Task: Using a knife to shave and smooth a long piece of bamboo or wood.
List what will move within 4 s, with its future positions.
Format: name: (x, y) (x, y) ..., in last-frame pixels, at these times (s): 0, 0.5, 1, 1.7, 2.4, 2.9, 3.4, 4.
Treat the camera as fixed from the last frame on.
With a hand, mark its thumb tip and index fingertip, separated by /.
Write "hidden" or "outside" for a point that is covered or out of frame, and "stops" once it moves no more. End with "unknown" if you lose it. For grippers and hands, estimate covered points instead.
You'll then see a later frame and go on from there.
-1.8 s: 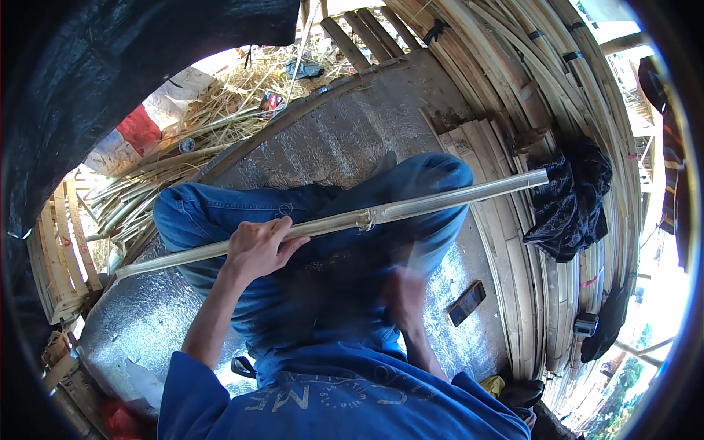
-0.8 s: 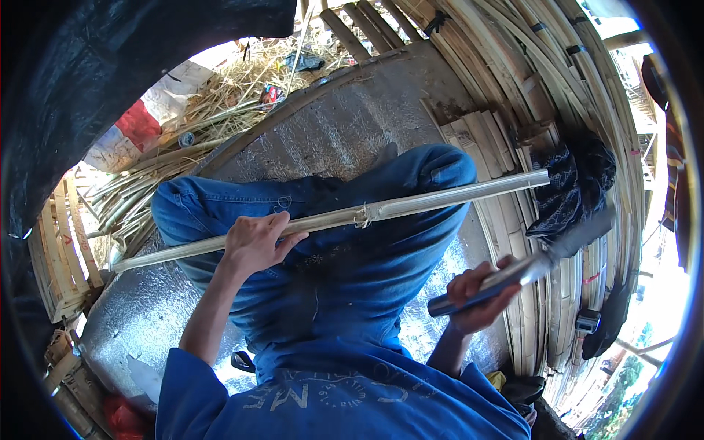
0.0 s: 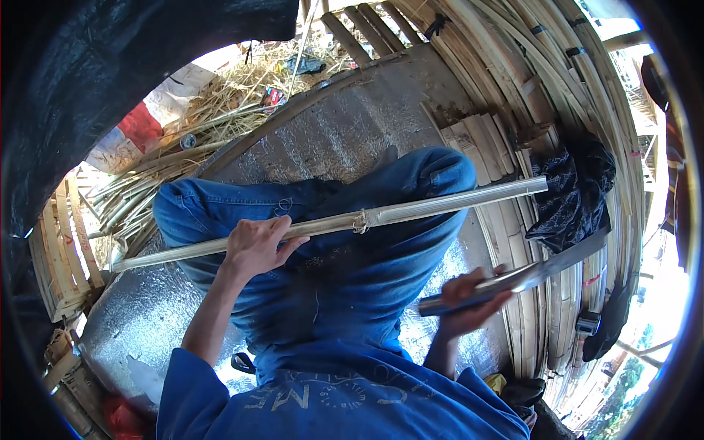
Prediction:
long split bamboo strip: (338, 223) (334, 225) (337, 225) (333, 229) (342, 211) (348, 210) (349, 210) (342, 215)
large knife with dark handle: (524, 277) (375, 258) (410, 260) (517, 278) (507, 217) (520, 290) (414, 253) (502, 246)
left hand: (303, 238)/(278, 236) (309, 236)/(283, 232) (310, 239)/(284, 234) (308, 241)/(283, 236) (286, 242)/(266, 232) (293, 236)/(270, 232) stops
right hand: (484, 286)/(452, 273) (393, 279)/(390, 283) (430, 285)/(422, 277) (483, 284)/(462, 265) (507, 239)/(478, 229) (493, 296)/(482, 270) (427, 272)/(413, 265) (476, 280)/(458, 258)

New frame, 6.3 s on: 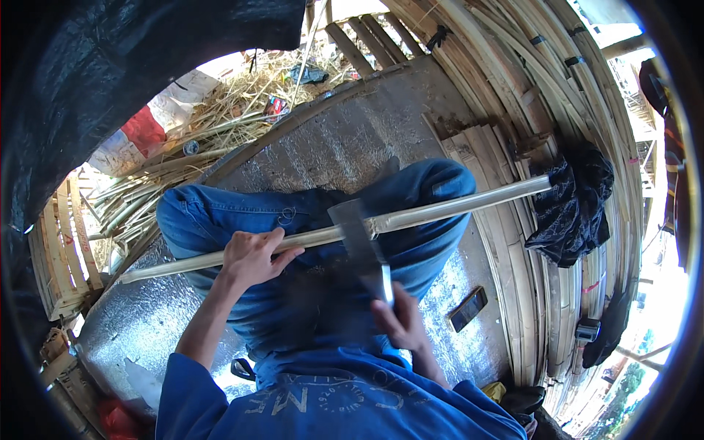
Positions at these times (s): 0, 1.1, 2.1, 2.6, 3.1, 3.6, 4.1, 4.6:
long split bamboo strip: (340, 232) (341, 231) (336, 237) (341, 237) (339, 236) (338, 238) (347, 216) (367, 236)
large knife with dark handle: (372, 268) (386, 261) (520, 266) (528, 307) (391, 264) (413, 270) (462, 246) (569, 292)
left hand: (300, 249)/(274, 245) (303, 249)/(276, 246) (302, 253)/(275, 249) (309, 251)/(281, 247) (309, 252)/(282, 246) (312, 253)/(284, 247) (317, 241)/(287, 240) (334, 250)/(305, 249)
right hand: (375, 301)/(377, 294) (381, 284)/(385, 284) (500, 286)/(479, 271) (514, 314)/(508, 286) (385, 292)/(390, 288) (408, 295)/(401, 288) (455, 267)/(438, 259) (556, 310)/(547, 271)

